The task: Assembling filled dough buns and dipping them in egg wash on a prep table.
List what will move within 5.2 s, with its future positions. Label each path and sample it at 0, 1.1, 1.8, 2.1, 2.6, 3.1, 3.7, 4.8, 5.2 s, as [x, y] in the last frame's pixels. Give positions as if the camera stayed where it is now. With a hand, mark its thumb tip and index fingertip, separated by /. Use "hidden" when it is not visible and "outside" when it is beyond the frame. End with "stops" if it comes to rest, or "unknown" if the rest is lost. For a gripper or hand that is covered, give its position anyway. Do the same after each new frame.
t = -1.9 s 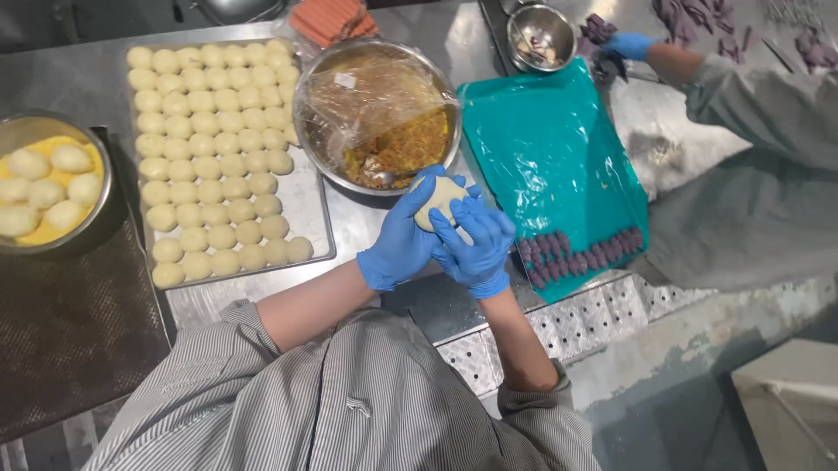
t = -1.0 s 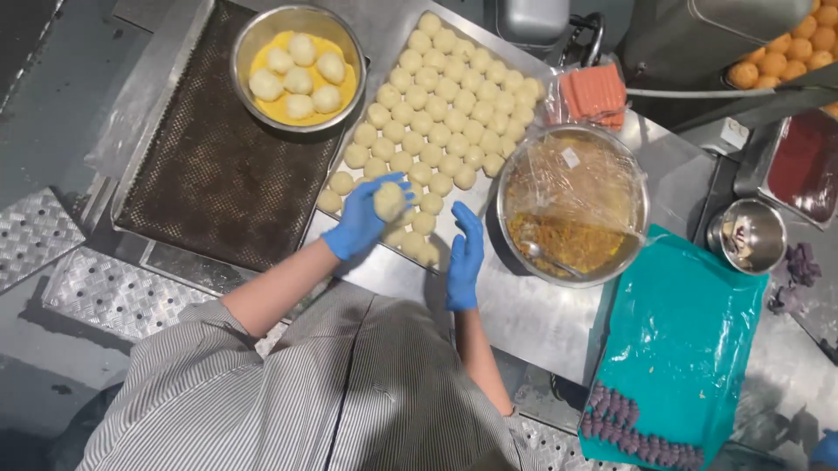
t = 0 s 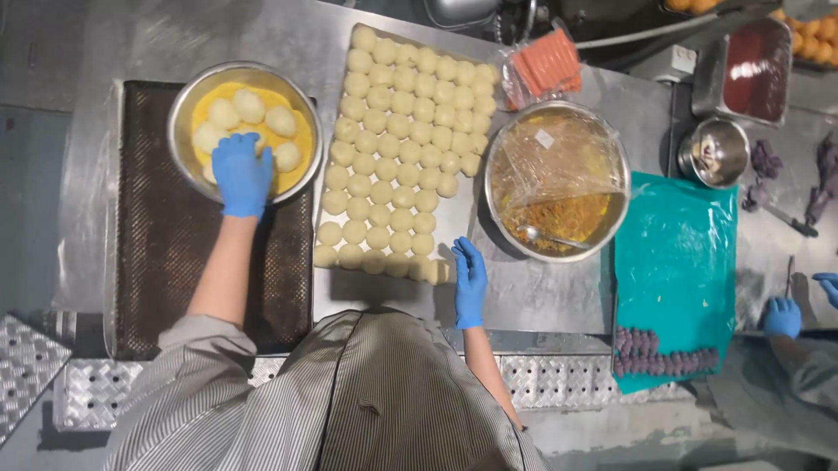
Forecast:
pale dough ball: [446, 184] [441, 204] [493, 267] [490, 269] [491, 268] [487, 275] [499, 262] [509, 258] [506, 257]
left hand: [260, 154]/[260, 149] [443, 204]/[439, 191] [475, 287]/[497, 275] [469, 291]/[495, 271] [486, 275]/[507, 250] [482, 280]/[512, 256] [474, 281]/[500, 260] [483, 275]/[496, 258] [493, 267]/[512, 243]
right hand: [460, 256]/[463, 239] [502, 279]/[500, 265] [478, 286]/[493, 270] [476, 296]/[488, 271] [492, 270]/[502, 250] [485, 270]/[497, 252] [474, 284]/[495, 259] [492, 277]/[515, 259] [502, 262]/[511, 240]

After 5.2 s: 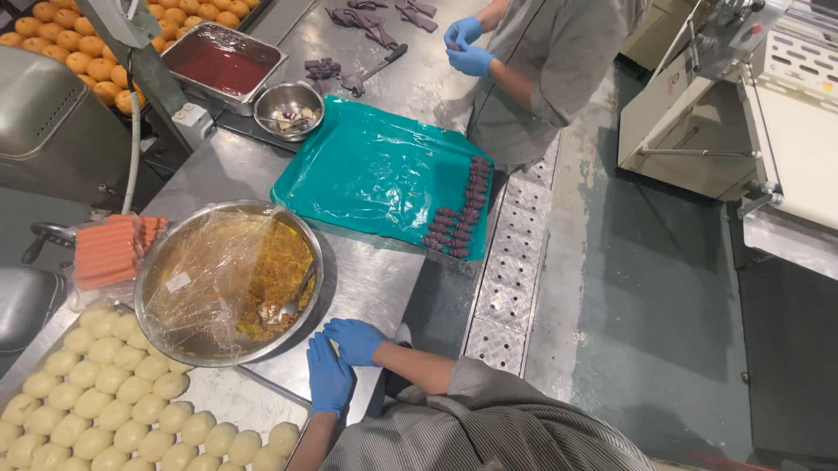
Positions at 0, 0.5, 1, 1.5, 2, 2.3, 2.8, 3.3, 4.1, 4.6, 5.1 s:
pale dough ball: [335, 345] [337, 341] [342, 336] [343, 346] [358, 341] [350, 322] [349, 322] [345, 373] [323, 382] [266, 422] [234, 434]
metal spoon: [299, 293] [299, 293] [299, 293] [299, 293] [299, 293] [299, 293] [299, 293] [299, 293] [299, 293] [305, 302] [308, 314]
left hand: [344, 361]/[324, 336] [348, 356]/[322, 335] [344, 352]/[333, 332] [343, 332]/[330, 317] [348, 341]/[348, 338] [321, 338]/[343, 343] [339, 327]/[351, 310] [313, 347]/[312, 334] [345, 397]/[335, 364] [261, 450]/[259, 415] outside/[222, 430]
right hand: [341, 350]/[324, 333] [347, 363]/[339, 333] [358, 382]/[347, 350] [360, 375]/[352, 336] [354, 352]/[348, 317] [351, 331]/[354, 321] [359, 301]/[353, 299] [365, 377]/[359, 353] [306, 392]/[293, 340] [318, 280]/[314, 265] [327, 295]/[327, 293]

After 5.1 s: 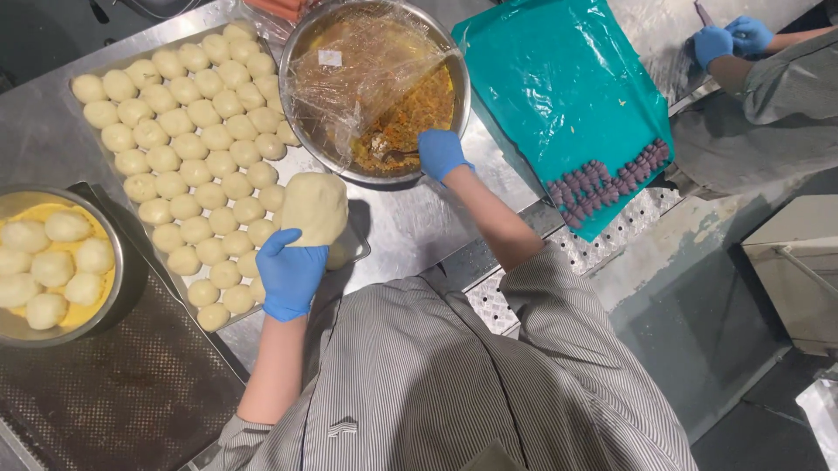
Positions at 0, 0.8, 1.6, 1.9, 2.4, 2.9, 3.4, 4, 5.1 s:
pale dough ball: [314, 209] [318, 207] [292, 210] [294, 211] [292, 211] [298, 211] [305, 210] [302, 210] [308, 200]
metal spoon: [399, 153] [415, 130] [425, 129] [429, 128] [407, 132] [398, 149] [389, 154] [392, 149] [402, 160]
left hand: [291, 236]/[304, 197] [301, 233]/[310, 201] [267, 239]/[280, 200] [268, 239]/[281, 198] [270, 239]/[280, 202] [272, 238]/[283, 200] [282, 233]/[295, 202] [278, 234]/[294, 199] [286, 218]/[300, 186]
right hand: [427, 149]/[427, 148] [432, 126]/[433, 128] [433, 113]/[439, 113] [435, 125]/[439, 121] [424, 137]/[429, 141] [415, 164]/[416, 163] [405, 157]/[404, 156] [408, 150]/[398, 146] [416, 161]/[415, 159]

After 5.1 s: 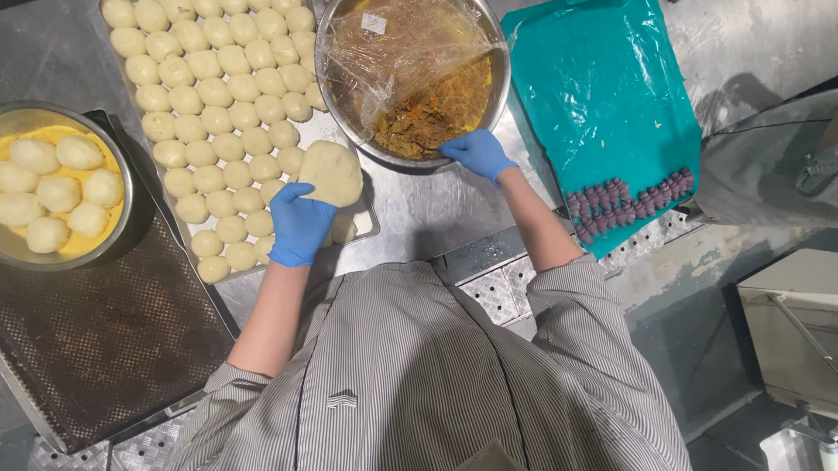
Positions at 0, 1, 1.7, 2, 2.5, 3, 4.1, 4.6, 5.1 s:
pale dough ball: [330, 174] [407, 116] [395, 150] [407, 167] [433, 193] [441, 196] [454, 194] [461, 207] [468, 211]
metal spoon: [429, 148] [425, 124] [442, 117] [449, 114] stops
left hand: [306, 189]/[324, 158] [389, 119]/[403, 93] [395, 155]/[389, 122] [408, 170]/[398, 135] [437, 191]/[432, 139] [423, 197]/[441, 159] [436, 192]/[435, 183] [459, 219]/[466, 195] [465, 207]/[472, 172]
right hand: [443, 151]/[441, 149] [446, 162]/[441, 141] [430, 166]/[431, 146] [444, 179]/[442, 165] [451, 195]/[467, 157] [465, 204]/[477, 177] [474, 204]/[492, 167] [472, 212]/[470, 202] [470, 220]/[475, 212]

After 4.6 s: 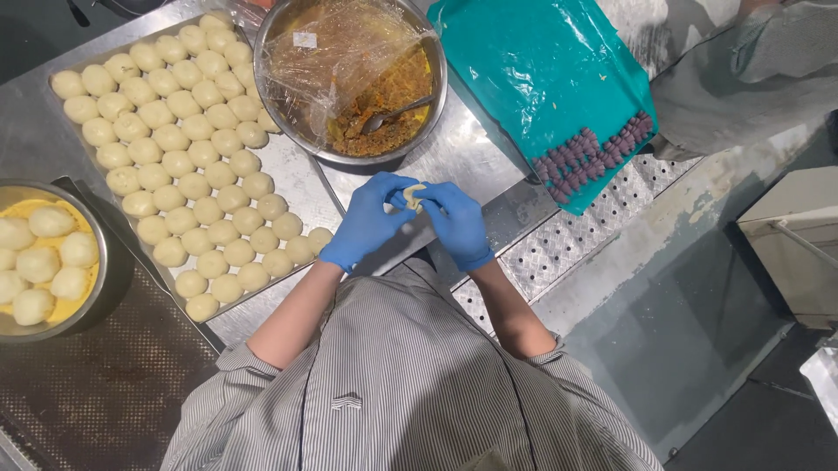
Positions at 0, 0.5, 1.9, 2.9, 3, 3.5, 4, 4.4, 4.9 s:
pale dough ball: [412, 198] [420, 200] [391, 202] [381, 194] [380, 193] [363, 157] [350, 194] [227, 248] [134, 289]
left hand: [413, 209]/[414, 185] [414, 196]/[413, 161] [381, 150]/[406, 173] [376, 144]/[402, 164] [372, 143]/[397, 156] [345, 137]/[363, 118] [348, 170]/[366, 149] [316, 217]/[333, 195] [132, 275]/[139, 254]
right hand: [425, 200]/[420, 191] [421, 207]/[423, 198] [403, 210]/[388, 173] [407, 200]/[380, 168] [402, 193]/[377, 166] [398, 201]/[423, 130] [387, 195]/[376, 194] [294, 230]/[266, 191] [281, 259]/[261, 233]

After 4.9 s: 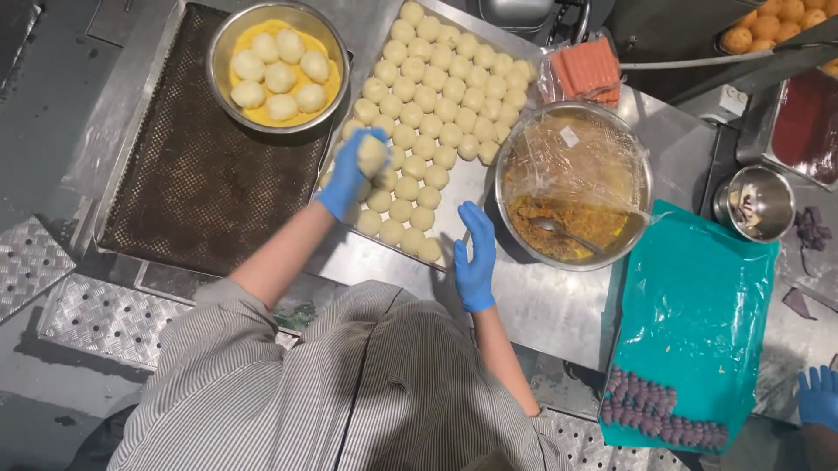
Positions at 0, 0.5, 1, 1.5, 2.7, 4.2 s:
pale dough ball: [371, 156] [333, 86] [328, 61] [351, 54] stops
pale dough ball: [429, 250] [429, 250] [429, 250] [429, 250] [511, 268] [503, 274]
left hand: [353, 137]/[369, 130] [343, 62]/[339, 68] [336, 70]/[332, 38] [455, 147]/[452, 148] [508, 263]/[509, 254] [487, 278]/[523, 260]
right hand: [457, 239]/[463, 210] [485, 264]/[496, 242] [482, 267]/[492, 247] [480, 269]/[489, 249] [511, 273]/[526, 277] [501, 285]/[520, 262]

